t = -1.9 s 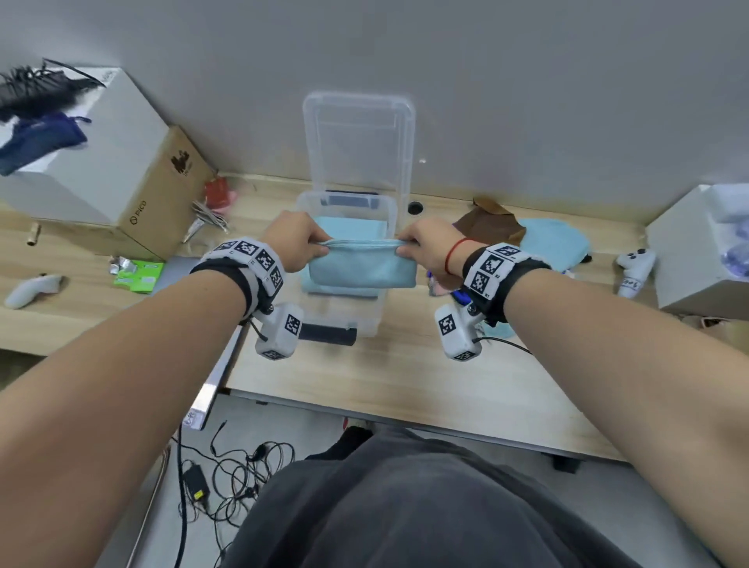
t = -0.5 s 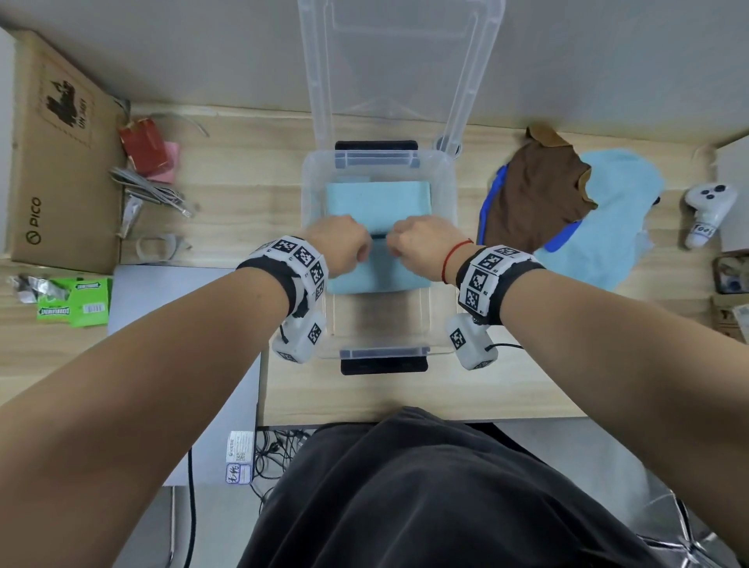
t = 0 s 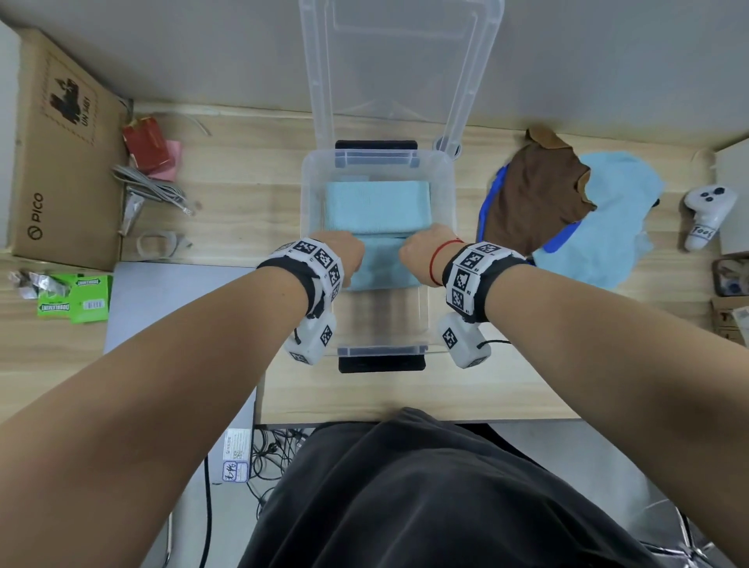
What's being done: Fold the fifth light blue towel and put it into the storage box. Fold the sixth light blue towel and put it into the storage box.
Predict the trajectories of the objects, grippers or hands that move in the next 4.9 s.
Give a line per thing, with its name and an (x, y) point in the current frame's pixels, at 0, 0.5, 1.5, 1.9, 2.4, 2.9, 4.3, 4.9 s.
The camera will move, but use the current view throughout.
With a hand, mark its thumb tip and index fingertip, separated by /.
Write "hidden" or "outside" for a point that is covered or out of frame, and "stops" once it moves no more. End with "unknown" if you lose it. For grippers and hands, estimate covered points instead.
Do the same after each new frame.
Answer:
light blue towel: (382, 263) (411, 279) stops
light blue towel: (611, 219) (611, 219) (610, 228) (623, 226) (710, 161) (650, 246) (658, 338) (710, 255)
left hand: (342, 275)/(354, 274) (467, 193)/(477, 204) (560, 259)/(541, 259) (591, 225)/(571, 210) outside (733, 197)/(707, 234) (647, 316)/(619, 308) outside/(716, 179)
right hand: (426, 262)/(420, 267) (559, 198)/(528, 190) (626, 262)/(629, 240) (642, 251)/(636, 228) outside (688, 260)/(745, 170) outside outside

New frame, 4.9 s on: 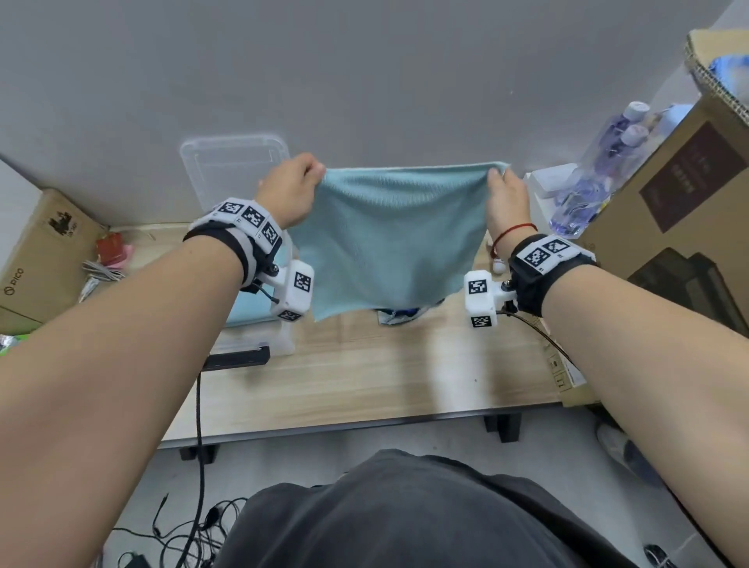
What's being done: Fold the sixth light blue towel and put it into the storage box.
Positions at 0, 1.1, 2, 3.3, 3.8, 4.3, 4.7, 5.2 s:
light blue towel: (394, 237) (399, 358) (400, 346) (404, 347) (416, 360) (404, 365) (380, 362) (378, 362)
left hand: (319, 165)/(316, 181) (356, 368)/(344, 377) (336, 314)/(334, 319) (400, 387)/(391, 340) (420, 411)/(427, 363) (379, 381)/(375, 373) (351, 389)/(352, 379) (351, 375)/(343, 377)
right hand: (491, 173)/(486, 185) (475, 363)/(472, 375) (466, 317)/(467, 327) (462, 368)/(486, 348) (466, 366)/(471, 363) (427, 346)/(426, 344) (368, 367)/(377, 370) (355, 371)/(359, 375)

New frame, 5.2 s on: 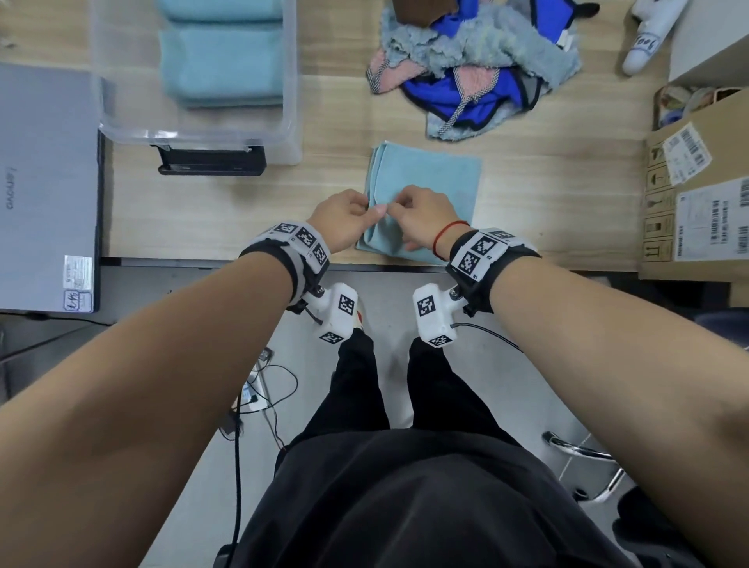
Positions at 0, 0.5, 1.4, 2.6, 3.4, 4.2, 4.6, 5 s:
light blue towel: (421, 193) (422, 201) (424, 202) (423, 206) (428, 201) (422, 202) (428, 202) (437, 221)
left hand: (382, 207)/(368, 207) (366, 231)/(369, 198) (371, 233)/(369, 198) (395, 246)/(384, 226) (392, 186)/(363, 205) (387, 173)/(367, 201) (412, 180)/(397, 167) (418, 228)/(405, 197)
right hand: (390, 203)/(392, 208) (423, 262)/(434, 222) (461, 257)/(468, 239) (462, 219)/(455, 221) (474, 176)/(476, 190) (427, 218)/(433, 177) (448, 215)/(457, 177) (455, 236)/(464, 191)

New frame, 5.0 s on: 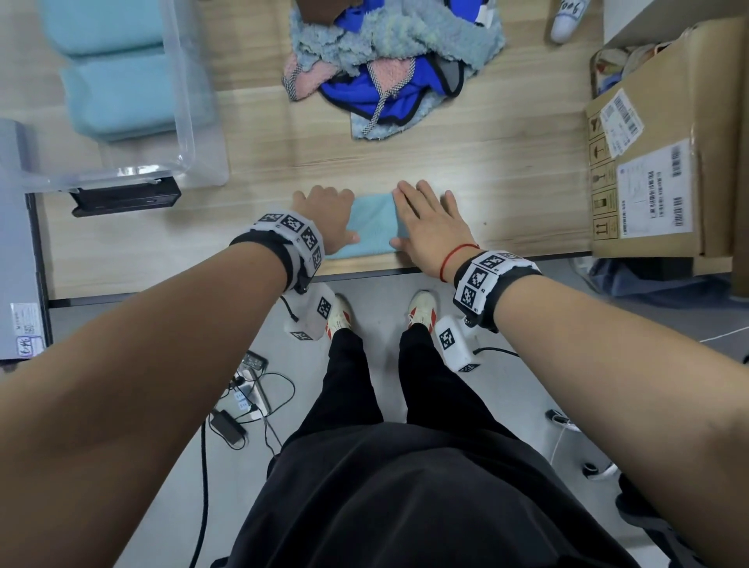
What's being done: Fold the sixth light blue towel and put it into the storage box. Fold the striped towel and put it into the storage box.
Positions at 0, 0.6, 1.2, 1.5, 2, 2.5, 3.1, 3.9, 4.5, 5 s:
light blue towel: (374, 224) (403, 251) (304, 155) (146, 86) (50, 52) (92, 75) (79, 73) stops
left hand: (357, 234)/(341, 202) (394, 220)/(379, 231) (256, 88)/(251, 116) (81, 35)/(92, 68) outside/(18, 45) (54, 59)/(52, 65) (64, 62)/(62, 57) (62, 28)/(63, 23) outside (353, 46)/(367, 10)
right hand: (395, 237)/(399, 190) (419, 255)/(422, 206) (339, 116)/(367, 134) (206, 34)/(233, 53) (115, 6)/(144, 27) (163, 33)/(167, 47) (115, 69)/(120, 54) outside/(117, 10) outside (410, 56)/(420, 19)

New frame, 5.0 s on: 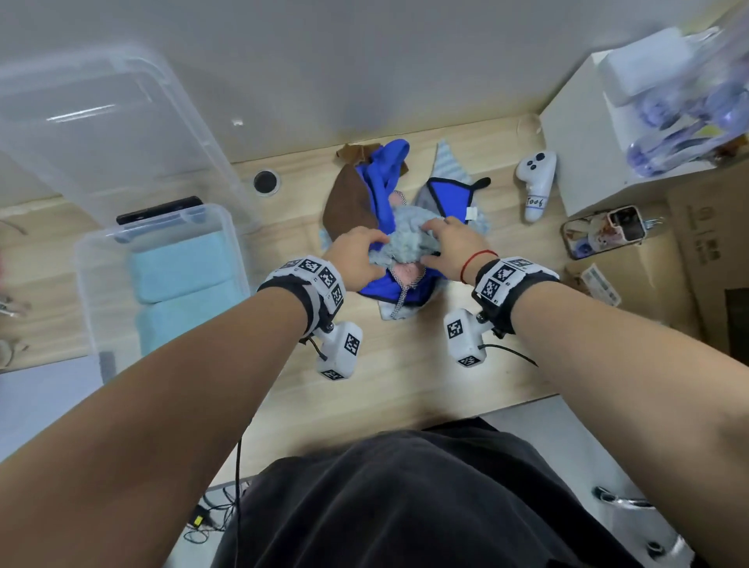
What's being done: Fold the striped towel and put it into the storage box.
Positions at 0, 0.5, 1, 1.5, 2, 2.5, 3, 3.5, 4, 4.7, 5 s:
striped blue-gray towel: (406, 239) (406, 219) (379, 171) (375, 260) (388, 326) (411, 308) (432, 245) (417, 377) (418, 368) (412, 357) (410, 359)
left hand: (381, 271)/(386, 240) (399, 229)/(385, 237) (391, 116)/(384, 133) (342, 227)/(339, 234) (303, 331)/(304, 328) (284, 272)/(288, 311) (296, 242)/(291, 300) (352, 389)/(340, 421) (339, 363)/(331, 394) (333, 348)/(331, 360) (347, 351)/(320, 343)
right hand: (423, 261)/(425, 230) (422, 207)/(423, 206) (402, 219)/(422, 215) (466, 223)/(473, 234) (528, 290)/(523, 290) (523, 264)/(526, 248) (574, 228)/(577, 245) (491, 387)/(502, 387) (481, 338)/(487, 333) (472, 311)/(477, 309) (472, 310)/(483, 296)

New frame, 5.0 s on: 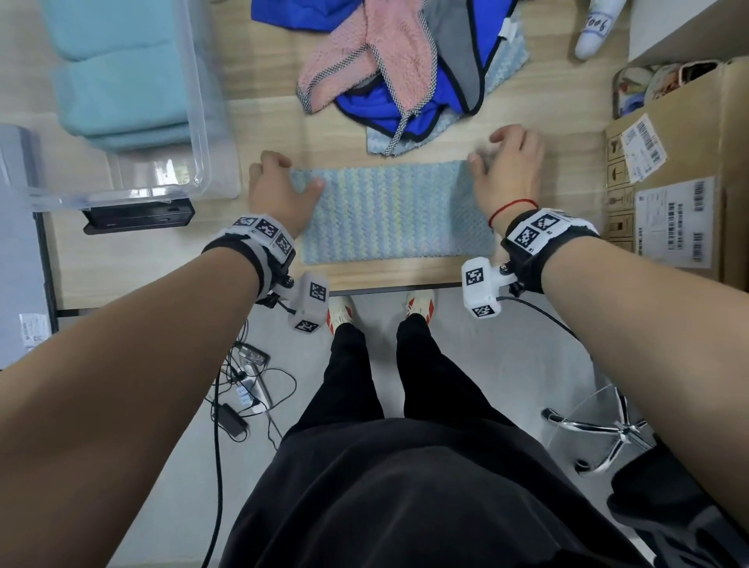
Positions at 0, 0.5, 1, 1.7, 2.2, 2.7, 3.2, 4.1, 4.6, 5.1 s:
striped blue-gray towel: (392, 213) (392, 211) (403, 211) (397, 212) (339, 218) (339, 208) (333, 218) (373, 231) (372, 219) (374, 214)
left hand: (318, 179)/(287, 166) (364, 251)/(354, 197) (383, 247)/(382, 204) (412, 260)/(408, 225) (314, 255)/(307, 241) (320, 265)/(306, 244) (308, 253)/(291, 261) (368, 294)/(362, 258) (354, 245)/(346, 229) (346, 211)/(319, 232)
right hand: (477, 156)/(495, 143) (411, 253)/(410, 203) (460, 239)/(502, 196) (463, 206)/(481, 208) (351, 191)/(358, 188) (309, 214)/(314, 205) (348, 214)/(340, 195) (395, 278)/(384, 258) (382, 246)/(389, 219) (398, 194)/(406, 206)

